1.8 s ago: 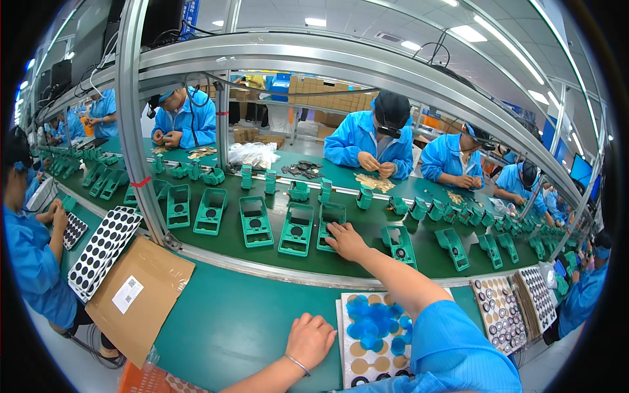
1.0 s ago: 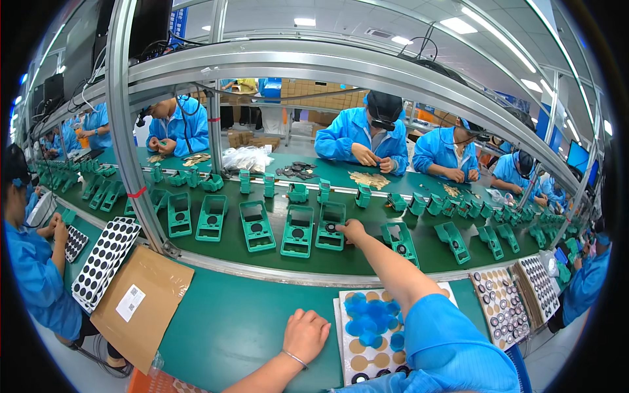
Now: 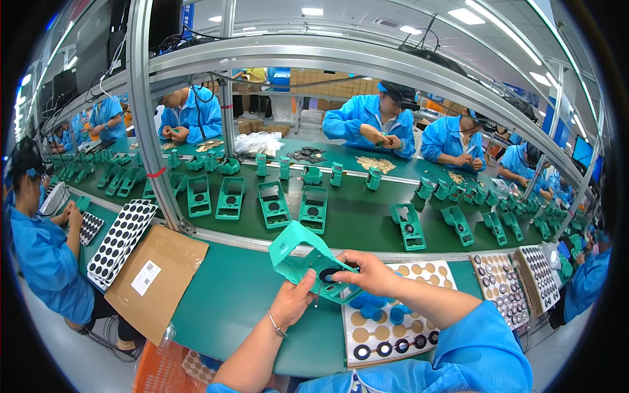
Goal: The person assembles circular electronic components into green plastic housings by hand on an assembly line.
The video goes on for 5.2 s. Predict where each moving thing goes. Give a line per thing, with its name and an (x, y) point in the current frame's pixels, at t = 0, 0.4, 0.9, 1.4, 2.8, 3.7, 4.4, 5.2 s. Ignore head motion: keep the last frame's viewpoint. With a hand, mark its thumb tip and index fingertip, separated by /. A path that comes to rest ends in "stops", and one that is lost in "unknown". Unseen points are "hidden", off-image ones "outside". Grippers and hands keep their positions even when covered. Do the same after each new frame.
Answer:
green plastic housing: (314, 263) (313, 262) (314, 265) (315, 259) (345, 308) (428, 226) (443, 227) (443, 227)
round black speaker: (329, 276) (328, 273) (326, 272) (323, 274) hidden hidden (444, 229) (444, 229)
left hand: (311, 271)/(319, 265) (305, 267)/(322, 266) (307, 268)/(319, 266) (321, 276)/(312, 260) (326, 299)/(327, 289) (314, 282)/(311, 268) (411, 342)/(416, 333) (434, 326)/(432, 321)
right hand: (333, 280)/(333, 270) (329, 274)/(335, 268) (324, 275)/(324, 261) (327, 275)/(325, 263) (343, 300)/(346, 284) (431, 233)/(430, 233) (416, 340)/(415, 333) (437, 333)/(438, 317)

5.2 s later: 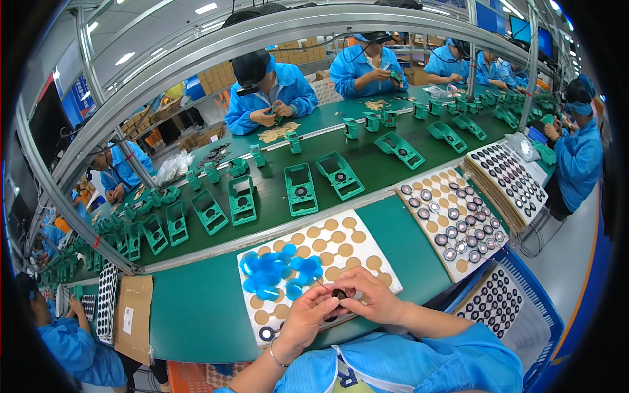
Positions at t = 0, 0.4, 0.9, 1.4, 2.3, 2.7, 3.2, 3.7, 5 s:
round black speaker: (339, 295) (339, 296) (338, 299) (335, 288) (253, 198) (259, 197) (260, 198) (263, 197) (266, 196)
left hand: (334, 297)/(339, 288) (326, 297)/(335, 295) (327, 306)/(330, 300) (314, 299)/(317, 299) (261, 234)/(254, 219) (270, 232)/(264, 217) stops
right hand: (343, 303)/(334, 286) (344, 308)/(333, 284) (347, 311)/(336, 290) (340, 295)/(330, 274) (264, 199)/(262, 193) (265, 200)/(260, 197) (266, 202)/(261, 199) (268, 202)/(262, 195) (277, 204)/(267, 194)

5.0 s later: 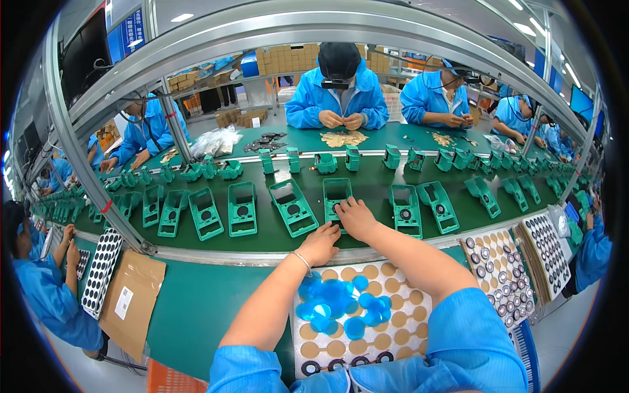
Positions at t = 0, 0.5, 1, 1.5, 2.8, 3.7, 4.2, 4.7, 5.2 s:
round black speaker: (385, 359) (385, 359) (385, 359) (363, 362) (345, 334) (360, 301) (347, 229) (302, 213) (304, 213)
right hand: (345, 220)/(337, 206) (374, 252)/(366, 244) (372, 325)/(363, 316) (367, 358)/(356, 345) (347, 340)/(340, 323) (370, 300)/(358, 280) (347, 236)/(346, 221) (307, 217)/(305, 209) (310, 218)/(306, 215)

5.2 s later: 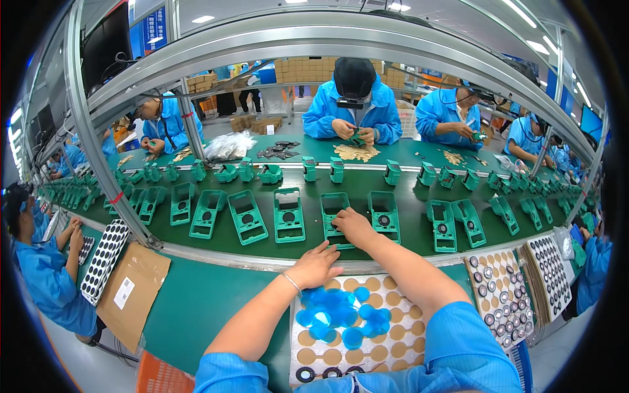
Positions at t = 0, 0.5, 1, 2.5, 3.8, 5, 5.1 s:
round black speaker: (336, 223) hidden hidden (350, 250) stops
round black speaker: (306, 374) (306, 374) (306, 374) (283, 350) (301, 328) (322, 323) (329, 314)
right hand: (340, 228)/(336, 225) (345, 230)/(337, 221) (345, 235)/(339, 217) (271, 344)/(253, 310) (318, 350)/(310, 346) (324, 340)/(315, 319) (326, 328)/(320, 304)

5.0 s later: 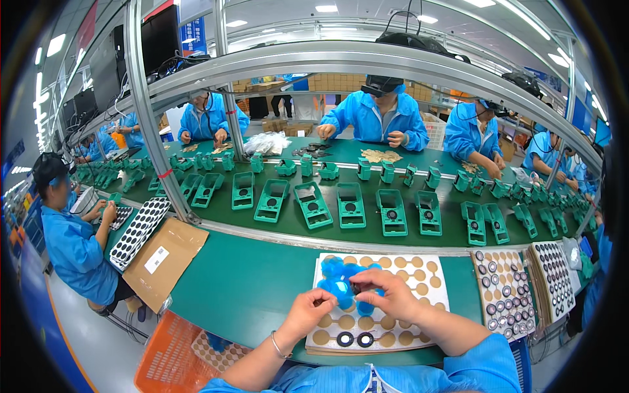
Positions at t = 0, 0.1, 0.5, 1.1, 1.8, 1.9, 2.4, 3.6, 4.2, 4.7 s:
round black speaker: (356, 288) (362, 280) (331, 274) (176, 285) (162, 279) (160, 274) (412, 205) (411, 202) (415, 202) (434, 205)
left hand: (335, 302)/(336, 304) (332, 304)/(330, 305) (324, 299)/(316, 299) (179, 292)/(171, 277) (175, 282)/(166, 264) (176, 275)/(166, 259) (296, 288)/(296, 281) unknown
right hand: (358, 299)/(353, 280) (361, 288)/(358, 268) (332, 281)/(329, 262) (191, 279)/(183, 264) (190, 269)/(179, 262) (196, 263)/(184, 258) (400, 215)/(394, 209) (401, 215)/(398, 212) (404, 217)/(399, 211) (415, 205)/(410, 199)

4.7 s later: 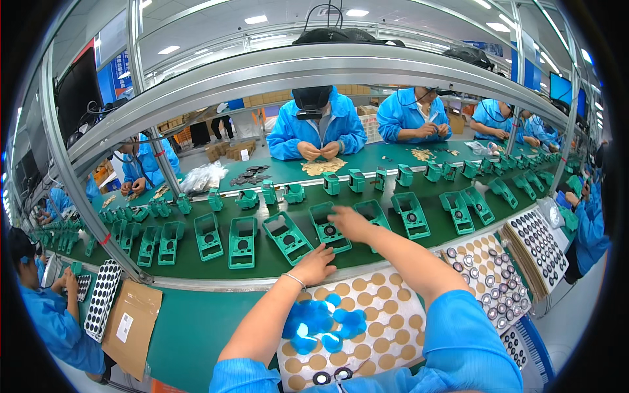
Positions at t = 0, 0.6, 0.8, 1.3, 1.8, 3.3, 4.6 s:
round black speaker: (321, 378) (321, 378) (323, 375) (329, 367) (342, 352) (357, 288) (309, 241)
left hand: (332, 271)/(330, 257) (330, 362)/(328, 357) (337, 367)/(337, 362) (316, 349)/(319, 349) (326, 331)/(331, 328) (314, 298)/(310, 290) (315, 280)/(317, 268)
right hand: (336, 224)/(329, 217) (362, 340)/(354, 334) (360, 351)/(355, 343) (343, 347)/(334, 346) (353, 345)/(327, 342) (364, 283)/(350, 276) (315, 247)/(309, 241)

